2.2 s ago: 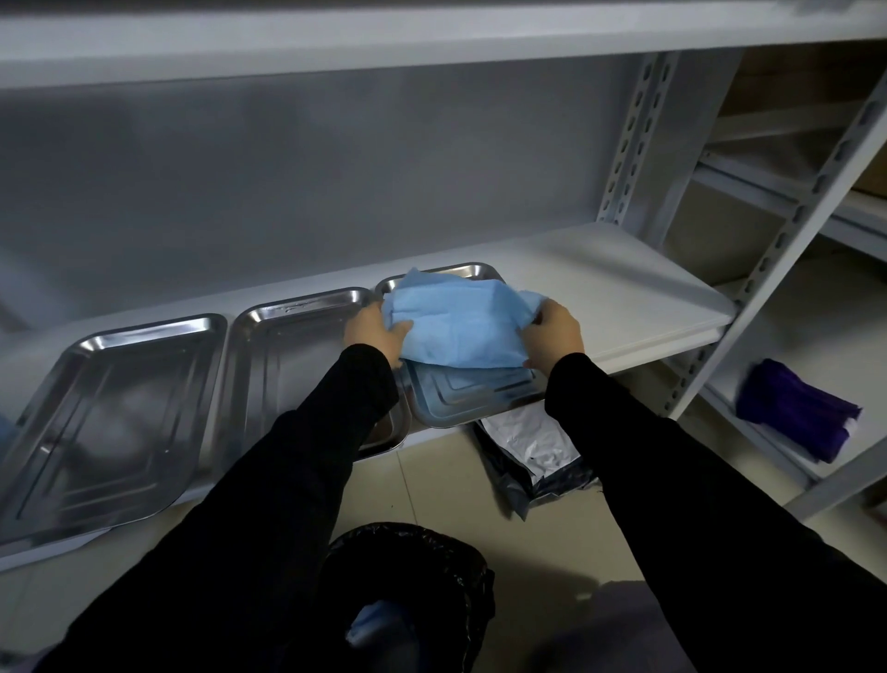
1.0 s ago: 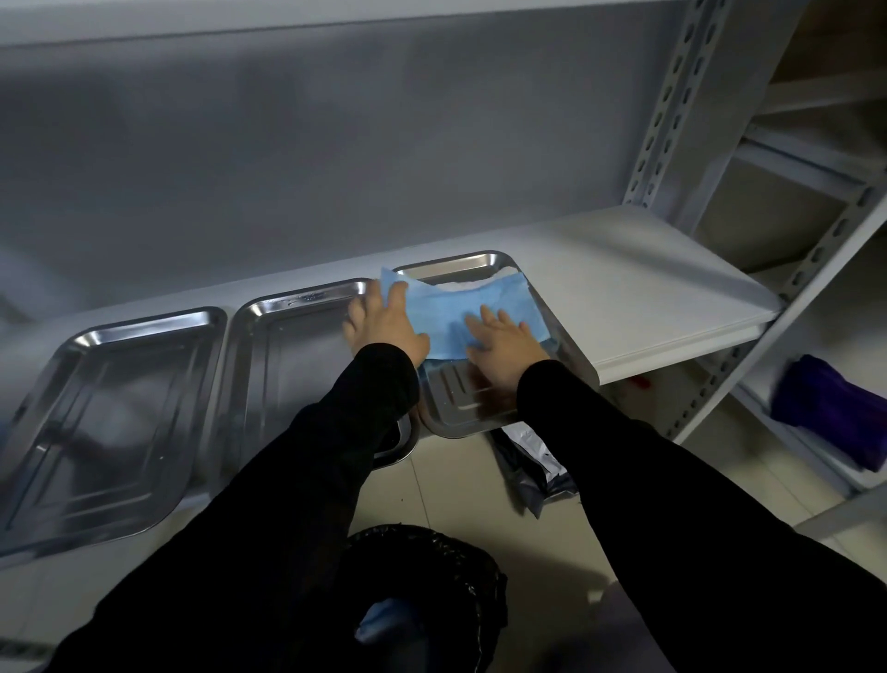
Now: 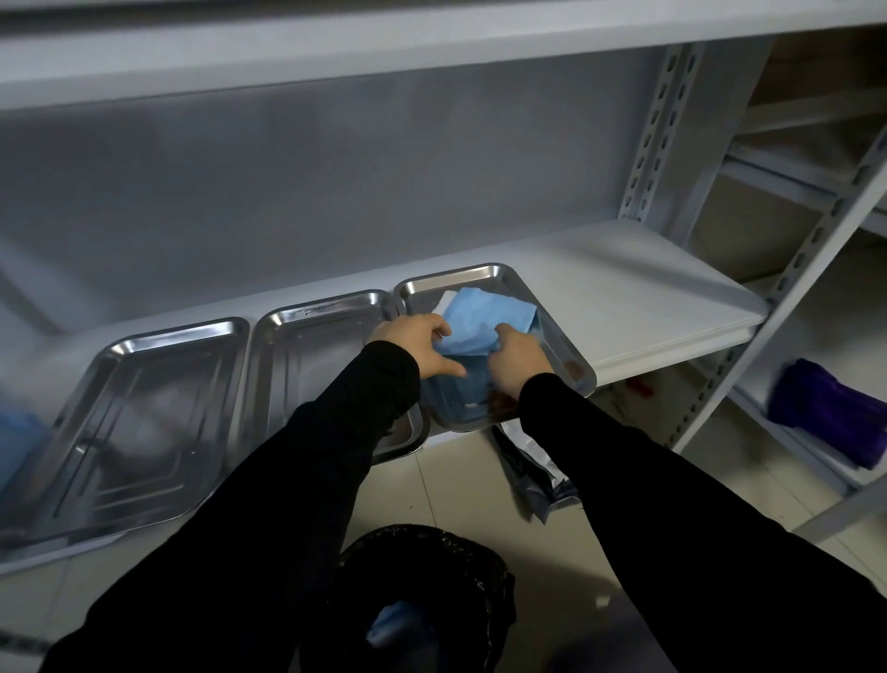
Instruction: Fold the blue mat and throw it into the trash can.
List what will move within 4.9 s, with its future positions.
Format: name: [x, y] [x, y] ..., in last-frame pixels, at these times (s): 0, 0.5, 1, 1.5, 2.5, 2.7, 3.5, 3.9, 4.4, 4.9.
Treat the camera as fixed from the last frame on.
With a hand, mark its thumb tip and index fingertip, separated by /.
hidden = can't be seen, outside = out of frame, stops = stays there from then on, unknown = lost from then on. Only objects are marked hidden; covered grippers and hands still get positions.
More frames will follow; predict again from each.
blue mat: [482, 321] [485, 322] [486, 332] [490, 337] [475, 337] [475, 333] [482, 321] [480, 343] [486, 354] [489, 353]
left hand: [466, 365]/[447, 331] [449, 333]/[447, 326] [444, 318]/[441, 294] [460, 338]/[469, 315] [484, 379]/[482, 343] [470, 378]/[474, 337] [453, 331]/[446, 326] [446, 325]/[431, 332] [453, 340]/[447, 338] [464, 336]/[457, 328]
right hand: [499, 350]/[494, 337] [524, 335]/[520, 326] [540, 342]/[549, 298] [529, 348]/[522, 334] [509, 345]/[516, 344] [505, 341]/[506, 349] [503, 338]/[504, 311] [497, 328]/[509, 336] [519, 338]/[536, 329] [524, 333]/[526, 328]

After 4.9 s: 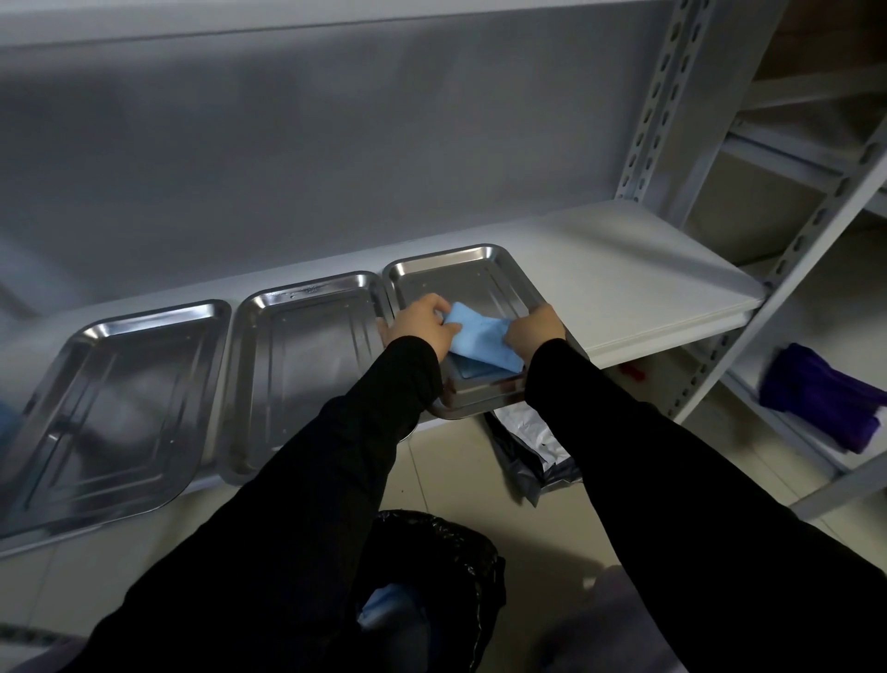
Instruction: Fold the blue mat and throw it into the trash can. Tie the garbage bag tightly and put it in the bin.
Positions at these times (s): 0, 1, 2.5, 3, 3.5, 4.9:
blue mat: [481, 337] [467, 315] [299, 663] outside outside outside
black garbage bag: [427, 587] [427, 587] [427, 587] [427, 587] [427, 587] [409, 585]
left hand: [455, 320]/[448, 311] [435, 314]/[432, 295] [328, 448]/[296, 468] [349, 545]/[319, 569] [355, 584]/[346, 560] [329, 607]/[297, 607]
right hand: [518, 317]/[520, 311] [501, 305]/[504, 297] [369, 451]/[379, 444] [398, 537]/[389, 539] [411, 551]/[392, 532] [432, 561]/[462, 543]

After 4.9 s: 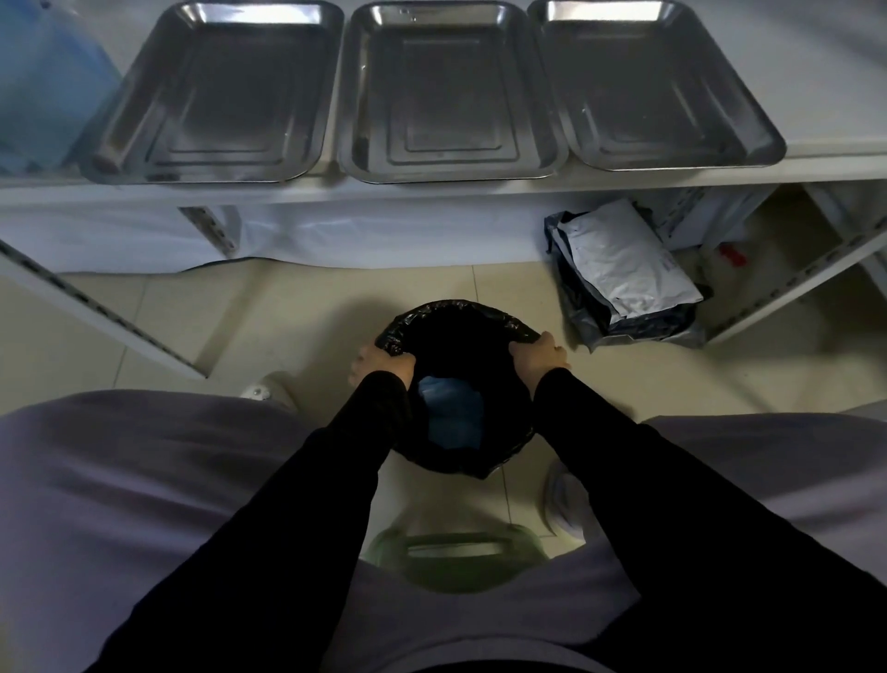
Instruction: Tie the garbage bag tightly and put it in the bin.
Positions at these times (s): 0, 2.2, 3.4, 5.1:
black garbage bag: [457, 386] [461, 386] [466, 381] [461, 368]
left hand: [407, 359]/[375, 355] [402, 356]/[387, 360] [362, 289]/[357, 313] [391, 371]/[382, 372]
right hand: [510, 345]/[537, 343] [526, 342]/[535, 347] [581, 323]/[559, 301] [539, 375]/[544, 373]

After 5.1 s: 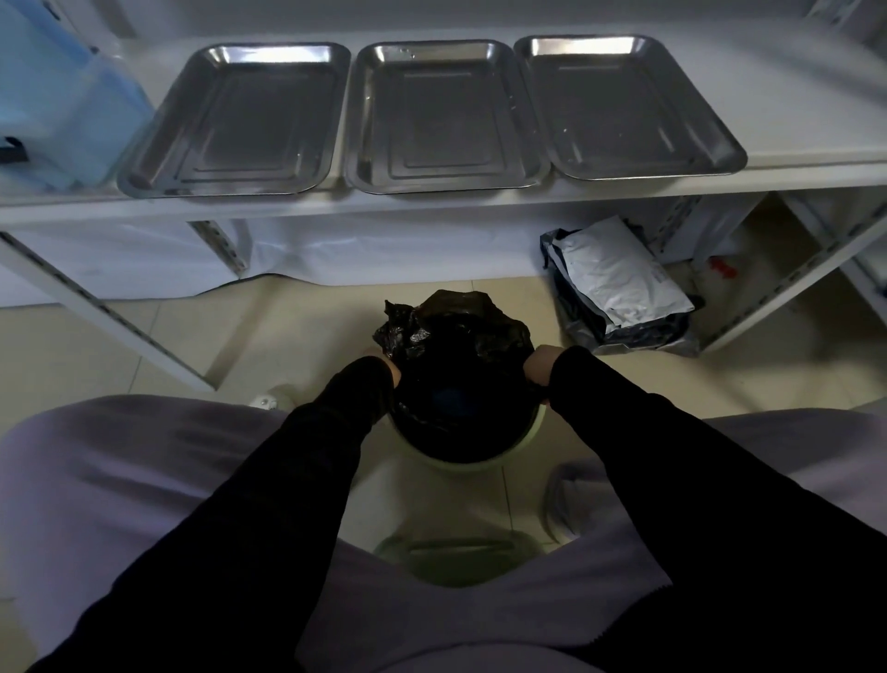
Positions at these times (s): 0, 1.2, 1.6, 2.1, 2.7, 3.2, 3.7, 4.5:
left hand: [393, 370]/[385, 374] [417, 279]/[440, 283] [435, 316]/[419, 276] [408, 305]/[415, 300] [457, 336]/[445, 314] [471, 328]/[473, 331] [461, 322]/[452, 319] [441, 299]/[462, 315]
right hand: [533, 372]/[538, 372] [493, 290]/[490, 272] [487, 304]/[493, 265] [509, 294]/[522, 289] [476, 329]/[478, 311] [468, 318]/[465, 309] [480, 312]/[477, 315] [456, 357]/[451, 320]

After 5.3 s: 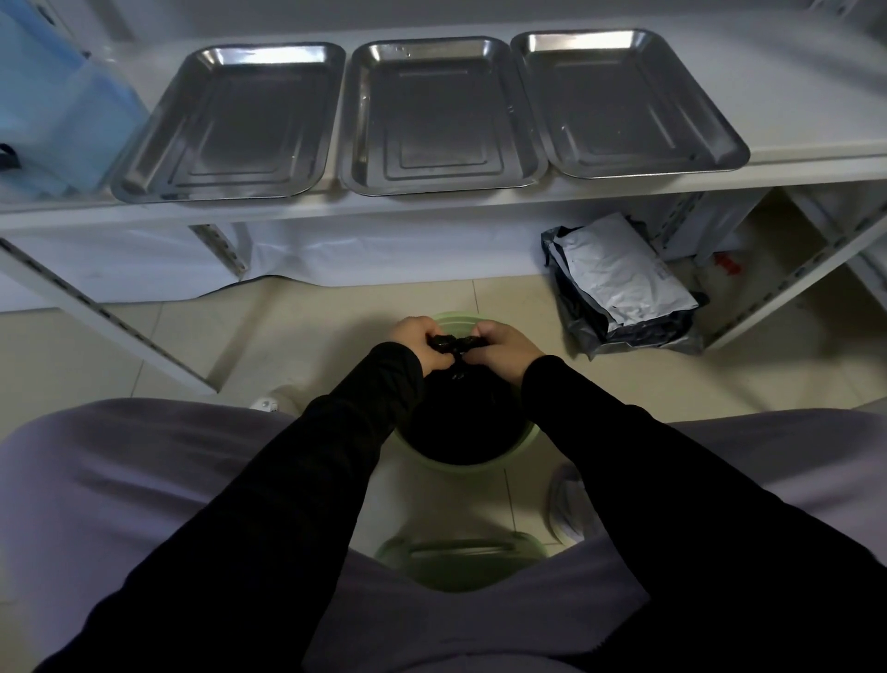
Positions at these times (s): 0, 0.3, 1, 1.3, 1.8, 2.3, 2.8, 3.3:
left hand: [449, 360]/[440, 343] [434, 348]/[436, 338] [452, 360]/[451, 341] [454, 355]/[441, 331] [456, 352]/[453, 331] [460, 346]/[460, 326] [458, 370]/[454, 365] [436, 366]/[420, 361]
right hand: [465, 361]/[472, 352] [462, 359]/[462, 349] [458, 337]/[453, 350] [465, 348]/[471, 344] [451, 340]/[445, 341] [470, 327]/[470, 333] [487, 320]/[484, 330] [494, 322]/[494, 328]

